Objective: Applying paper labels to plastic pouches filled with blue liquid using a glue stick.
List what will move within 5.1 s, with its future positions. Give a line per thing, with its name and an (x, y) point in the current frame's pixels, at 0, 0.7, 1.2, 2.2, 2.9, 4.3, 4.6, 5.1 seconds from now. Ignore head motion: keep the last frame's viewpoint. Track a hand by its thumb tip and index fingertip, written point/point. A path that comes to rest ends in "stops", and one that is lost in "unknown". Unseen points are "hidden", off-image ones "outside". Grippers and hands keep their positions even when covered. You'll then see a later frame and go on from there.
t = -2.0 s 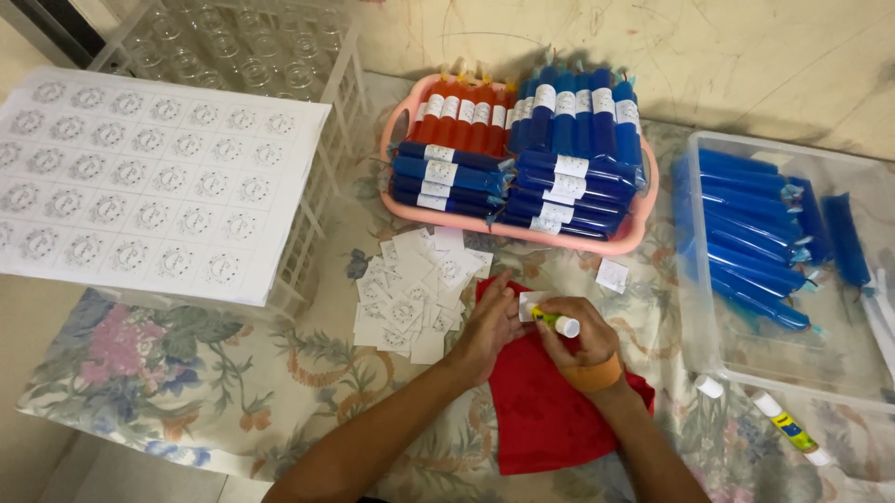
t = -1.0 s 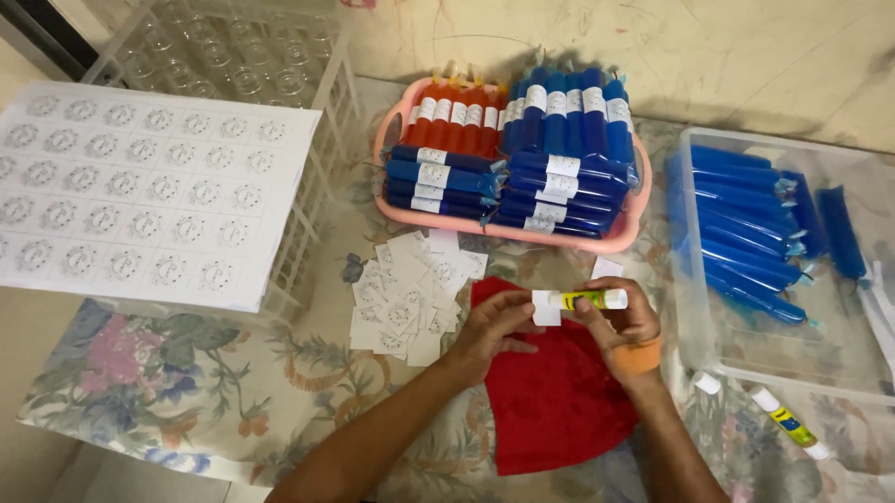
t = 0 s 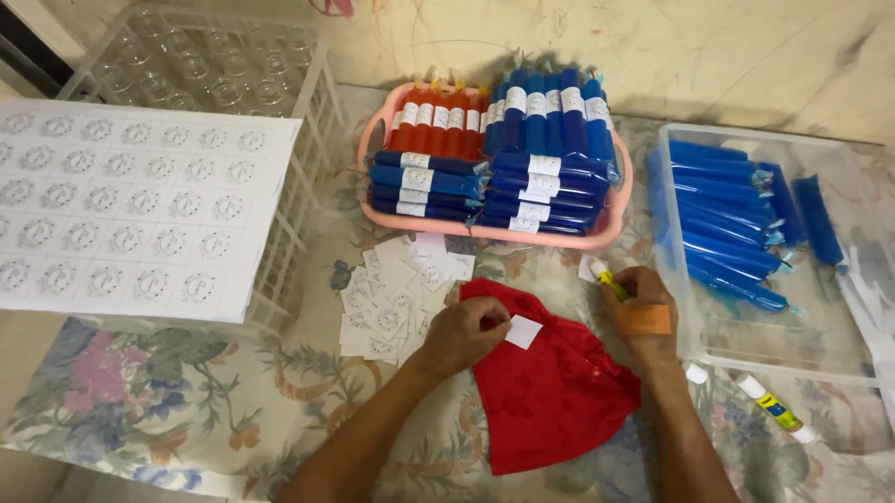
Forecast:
small white paper label: (523, 331) (521, 333) (521, 333) (521, 333) (521, 334) (533, 308) (530, 309) (535, 343)
blue liquid pouch: hidden hidden (735, 289) (612, 390) (529, 390) stops
left hand: (509, 326)/(511, 319) (499, 306)/(512, 284) (504, 306)/(515, 286) (508, 312)/(523, 295) (511, 314)/(522, 301) (517, 317)/(526, 306) (513, 315)/(522, 308) (530, 336)/(538, 306)
right hand: (604, 287)/(618, 280) (727, 250)/(722, 235) (745, 272)/(762, 250) (651, 377)/(635, 361) (522, 323)/(531, 315) (531, 330)/(534, 330) (569, 313)/(568, 312) (521, 321)/(540, 298)

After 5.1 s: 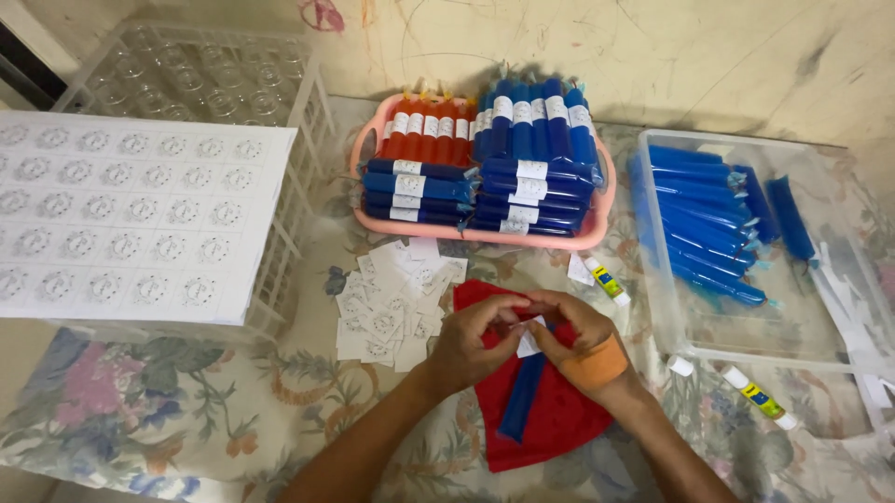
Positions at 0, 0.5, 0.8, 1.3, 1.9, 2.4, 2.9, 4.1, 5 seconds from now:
small white paper label: (530, 337) (539, 313) (543, 335) (549, 361) (540, 359) (539, 359) (534, 358) (539, 360) (541, 348)
blue liquid pouch: (524, 387) (524, 387) (524, 387) (524, 387) (529, 375) (530, 374) (529, 374) (531, 377) (537, 373)
left hand: (525, 330)/(532, 300) (521, 328)/(520, 297) (527, 339)/(532, 309) (522, 347)/(533, 342) (528, 356)/(532, 335) (531, 357)/(529, 348) (528, 361)/(531, 342) (520, 367)/(523, 369) (525, 349)/(532, 340)
right hand: (516, 317)/(534, 294) (553, 325)/(557, 306) (552, 341)/(557, 325) (560, 373)/(570, 355) (545, 370)/(559, 355) (542, 368)/(553, 358) (542, 368)/(549, 358) (543, 364)/(548, 363) (534, 353)/(544, 349)

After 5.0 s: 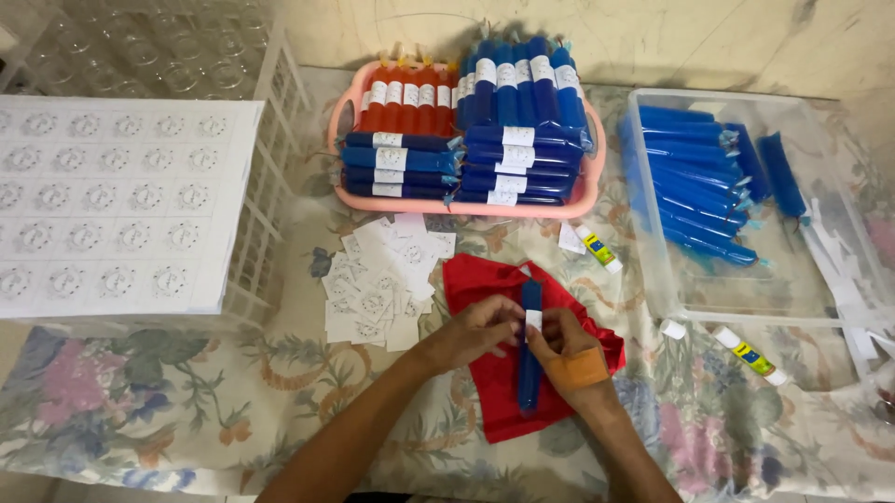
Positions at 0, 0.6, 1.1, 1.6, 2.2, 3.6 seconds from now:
small white paper label: (533, 321) (523, 293) (513, 280) (513, 283) (523, 293) (529, 300)
blue liquid pouch: (530, 347) (524, 294) (516, 285) (515, 286) (524, 296) (535, 319)
left hand: (517, 323)/(524, 313) (515, 294)/(514, 279) (501, 284)/(502, 269) (501, 286)/(502, 270) (504, 284)/(505, 280) (513, 295)/(519, 284)
right hand: (526, 326)/(537, 321) (518, 300)/(528, 285) (514, 302)/(524, 277) (511, 299)/(532, 278) (508, 299)/(526, 281) (526, 309)/(524, 297)

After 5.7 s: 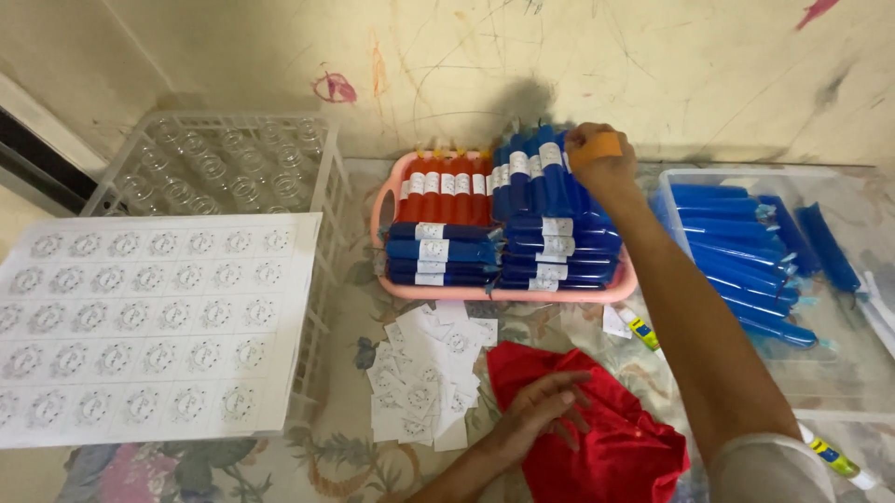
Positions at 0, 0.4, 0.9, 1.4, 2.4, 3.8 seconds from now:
small white paper label: (568, 161) (599, 167) stops
blue liquid pouch: (580, 179) (600, 170) (608, 186) stops
blue liquid pouch: hidden hidden hidden hidden (574, 441) (593, 468)
red cloth: (593, 429) (593, 429) (593, 429) (593, 429) (593, 429) (578, 467)
left hand: (573, 396)/(592, 375) (569, 396)/(586, 378) (568, 391)/(583, 376) (563, 391)/(579, 373) (520, 363)/(535, 338) (556, 395)/(569, 374)
right hand: (574, 144)/(570, 151) (592, 185)/(584, 178) (741, 280)/(745, 265) (762, 271)/(770, 253) (567, 386)/(554, 355) (575, 422)/(562, 412)

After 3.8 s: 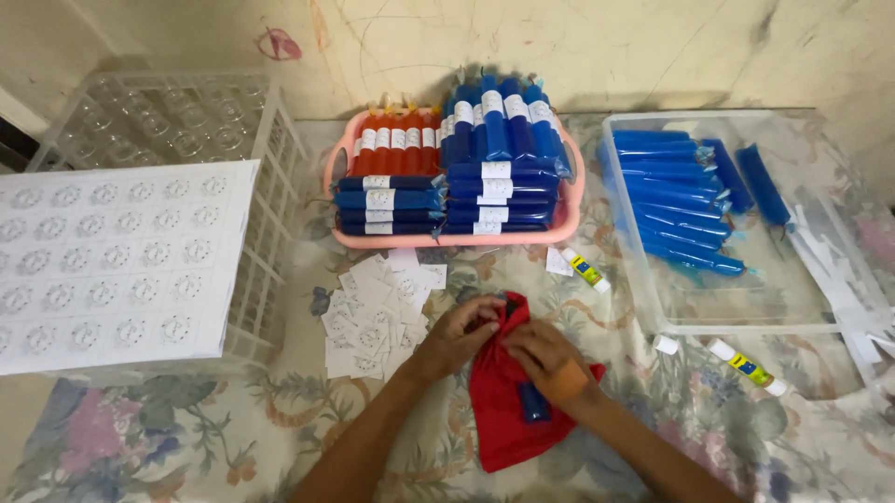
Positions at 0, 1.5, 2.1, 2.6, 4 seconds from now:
blue liquid pouch: (529, 388) (510, 332) (535, 340) (528, 358) (521, 341)
red cloth: (517, 391) (536, 374) (529, 369) (529, 357) (527, 348)
left hand: (493, 325)/(506, 306) (479, 308)/(485, 290) (511, 321)/(506, 290) (507, 276)/(507, 267) (504, 390)/(492, 333)
right hand: (514, 350)/(503, 343) (496, 320)/(513, 275) (522, 330)/(517, 281) (515, 347)/(507, 307) (546, 285)/(543, 271)

